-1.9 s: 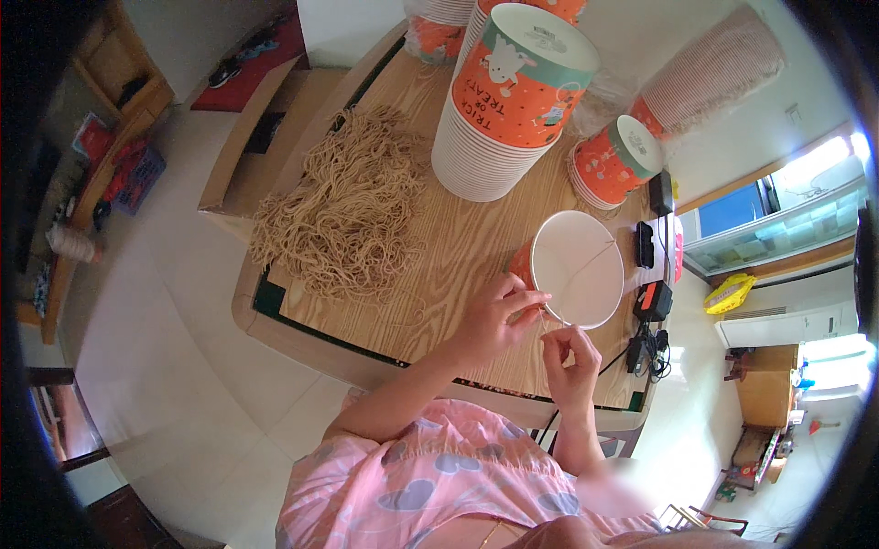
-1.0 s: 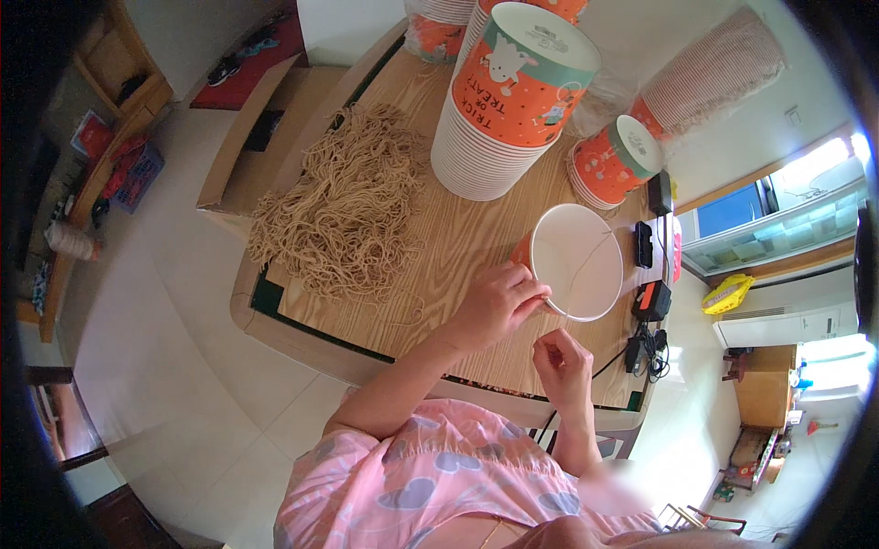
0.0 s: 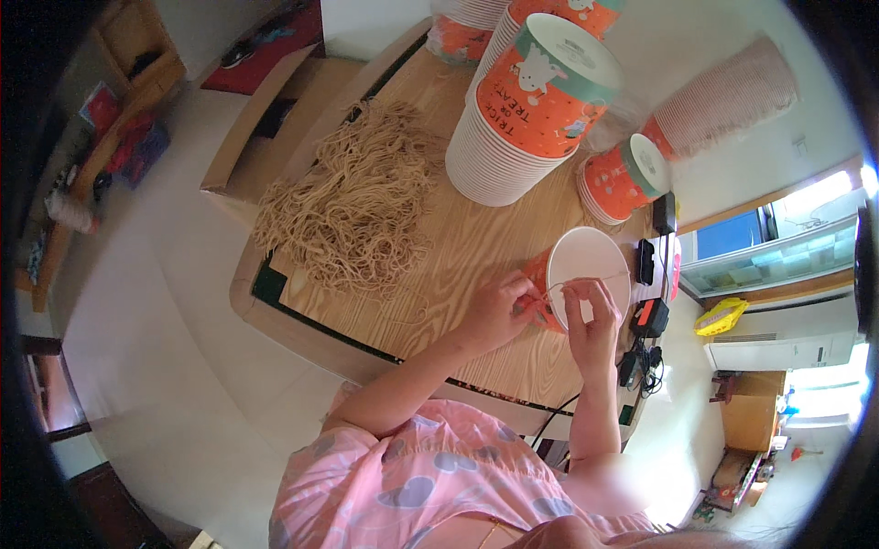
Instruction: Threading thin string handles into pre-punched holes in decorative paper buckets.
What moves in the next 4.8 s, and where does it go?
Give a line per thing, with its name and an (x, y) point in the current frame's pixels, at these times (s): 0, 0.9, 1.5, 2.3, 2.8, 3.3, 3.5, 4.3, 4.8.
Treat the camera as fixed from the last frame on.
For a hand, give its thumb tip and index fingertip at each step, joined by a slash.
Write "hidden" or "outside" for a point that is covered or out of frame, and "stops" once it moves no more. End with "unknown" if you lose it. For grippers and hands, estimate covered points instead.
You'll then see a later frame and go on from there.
orange Halloween paper bucket: (577, 279) (579, 277) (586, 284) (587, 306) (583, 308) (576, 317) (566, 333) (577, 295) (597, 303)
thin tan string: (577, 281) (582, 285) (599, 292) (590, 305) (566, 311) (572, 339) (591, 339) (631, 312) (610, 321)
left hand: (535, 308)/(535, 299) (554, 306)/(557, 296) (545, 299)/(546, 296) (539, 306)/(546, 289) (541, 312)/(539, 307) (556, 314)/(546, 246) (539, 315)/(550, 274) (508, 307)/(542, 250) (518, 311)/(552, 265)
right hand: (569, 294)/(571, 290) (574, 291)/(570, 292) (655, 276)/(656, 266) (595, 320)/(593, 289) (577, 315)/(575, 312) (585, 352)/(584, 352) (634, 354)/(633, 346) (660, 322)/(667, 316) (661, 305)/(660, 286)

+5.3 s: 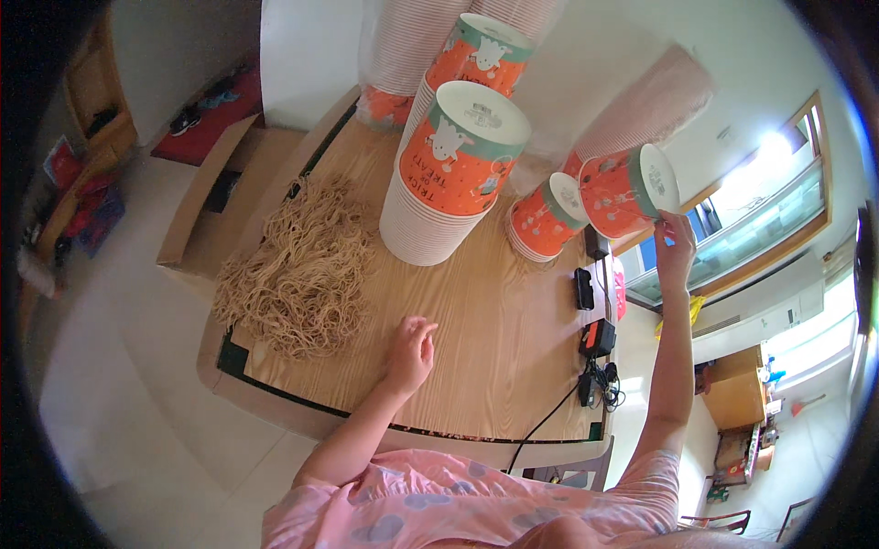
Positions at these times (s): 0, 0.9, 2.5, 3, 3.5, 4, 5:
orange Halloween paper bucket: (626, 191) (571, 195) (555, 211) stops
left hand: (429, 338)/(434, 323) (431, 339)/(434, 333) (432, 341)/(434, 335) (432, 341)/(434, 334) (427, 340)/(431, 332) (399, 193)/(396, 190) (394, 178)/(385, 183)
right hand: (661, 225)/(662, 213) (609, 211)/(604, 202) (586, 223)/(581, 214) (588, 231)/(579, 215) (584, 243)/(580, 225) (501, 202)/(496, 196) (494, 193)/(488, 196)

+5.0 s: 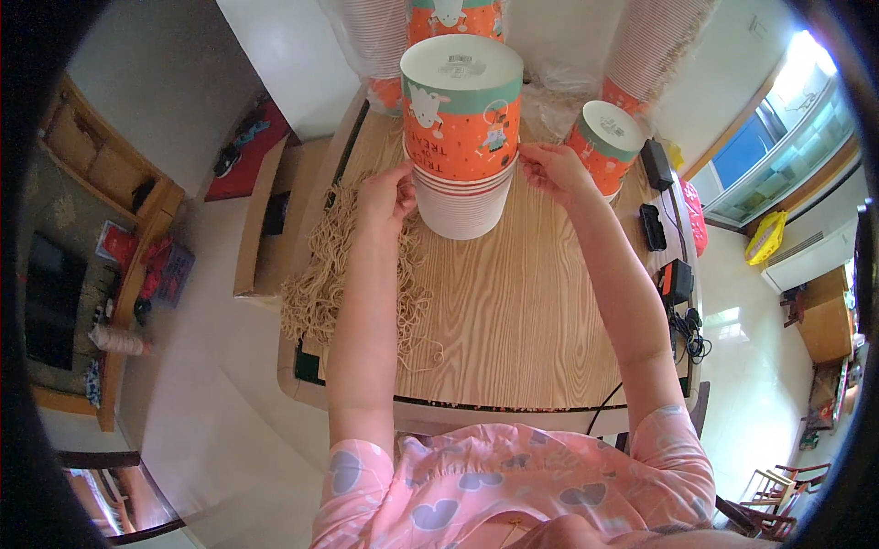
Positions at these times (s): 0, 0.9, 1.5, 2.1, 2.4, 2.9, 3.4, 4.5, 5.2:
orange Halloween paper bucket: (461, 110) (490, 299) (519, 328) stops
thin tan string: hidden hidden (397, 333) (475, 394) (477, 388) (471, 386) (473, 393) (660, 394) (509, 367)
left hand: (410, 163)/(404, 170) (413, 236)/(409, 222) (409, 344)/(408, 337) (460, 388)/(454, 384) (472, 383)/(471, 375) (463, 389)/(458, 384) (465, 397)/(463, 392) (379, 336)/(378, 327) (499, 375)/(498, 344)
right hand: (522, 147)/(517, 152) (580, 241)/(572, 232) (608, 331)/(601, 323) (495, 400)/(490, 381) (487, 398)/(487, 382) (479, 395)/(477, 377) (486, 398)/(485, 390) (791, 408)/(798, 381) (522, 373)/(522, 360)

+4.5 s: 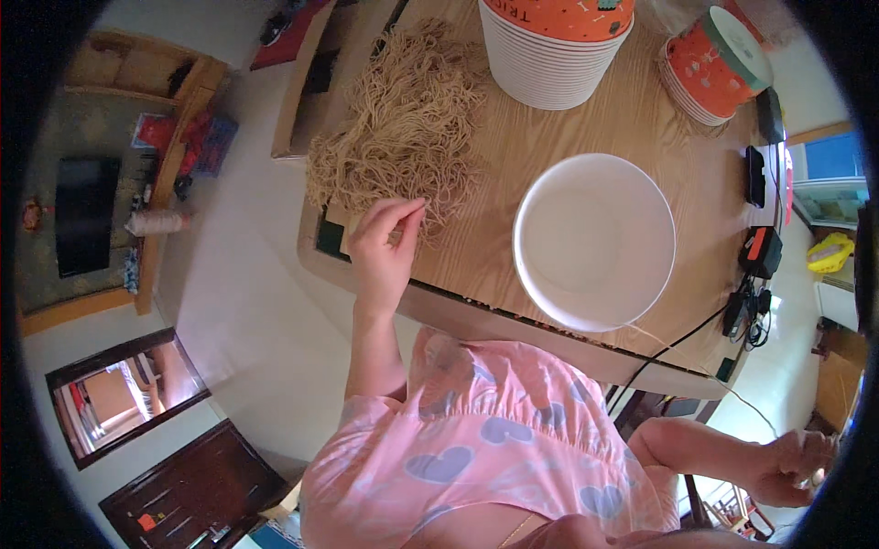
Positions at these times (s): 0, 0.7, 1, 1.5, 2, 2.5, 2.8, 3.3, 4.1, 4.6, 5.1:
orange Halloween paper bucket: (593, 243) (593, 243) (593, 243) (593, 243) (593, 243) (593, 243) (593, 243) (601, 241) (635, 234) (648, 225) (647, 225)
thin tan string: (714, 380) (577, 294) (562, 288) (548, 290) (533, 274) (517, 258) (515, 258) (510, 260) (550, 337) (564, 341) (560, 335)
left hand: (419, 211)/(420, 199) (561, 300)/(571, 259) (552, 292)/(554, 284) (537, 282)/(531, 294) (522, 275)/(521, 270) (491, 260)/(489, 251) (491, 268)/(489, 253) (501, 266)/(499, 255) (529, 256)/(540, 257) (558, 237)/(576, 241) (567, 234)/(586, 231)

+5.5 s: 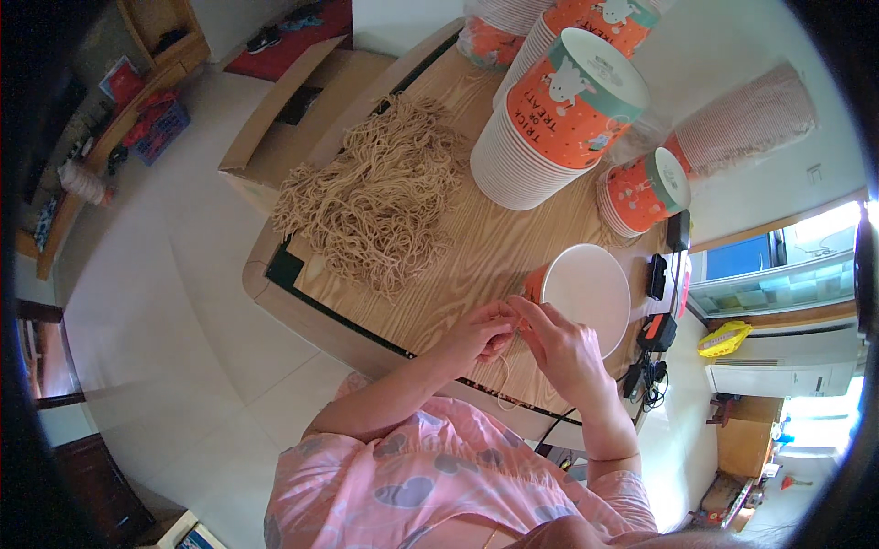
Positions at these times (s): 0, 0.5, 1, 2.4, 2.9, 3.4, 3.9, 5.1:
left hand: (511, 319)/(513, 323) (519, 305)/(526, 322) (529, 311)/(533, 324) (523, 322)/(529, 328) (527, 327)/(532, 331) (529, 328)/(531, 332) (528, 350)/(532, 339) (523, 335)/(523, 327)
right hand: (525, 335)/(519, 302) (531, 337)/(530, 323) (535, 341)/(537, 333) (538, 344)/(546, 329) (540, 340)/(546, 336) (543, 341)/(548, 334) (539, 330)/(546, 327) (538, 337)/(542, 326)

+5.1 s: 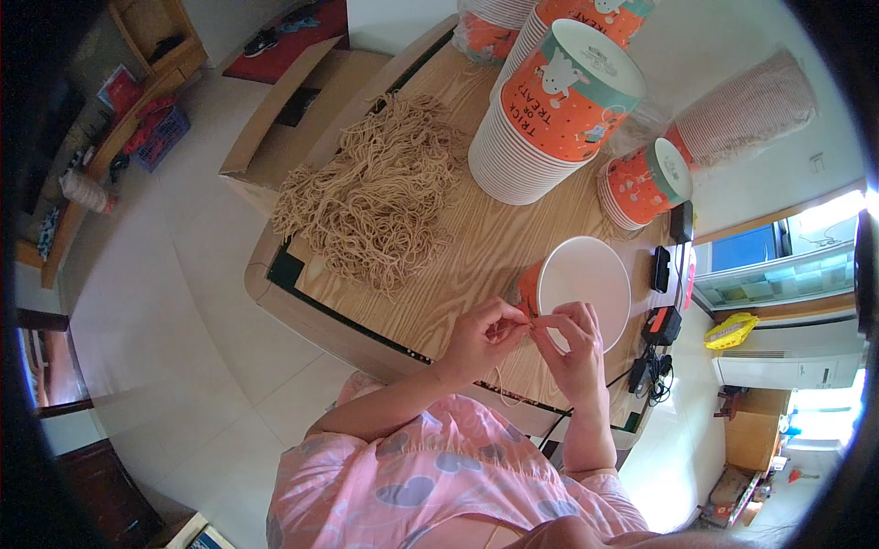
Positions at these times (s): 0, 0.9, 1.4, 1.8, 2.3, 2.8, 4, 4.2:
thin tan string: (501, 384) (501, 385) (501, 386) (501, 384) (507, 346) (510, 342) (512, 363) (506, 366)
left hand: (524, 331)/(523, 323) (528, 334)/(529, 321) (525, 335)/(527, 321) (528, 334)/(526, 323) (501, 335)/(498, 331) (496, 330)/(495, 330) (524, 335)/(522, 332) (524, 333)/(522, 332)
right hand: (538, 332)/(543, 322) (538, 329)/(543, 319) (540, 329)/(543, 319) (550, 327)/(550, 317) (505, 368)/(508, 355) (512, 338)/(508, 335) (509, 343)/(509, 338) (507, 345)/(509, 337)

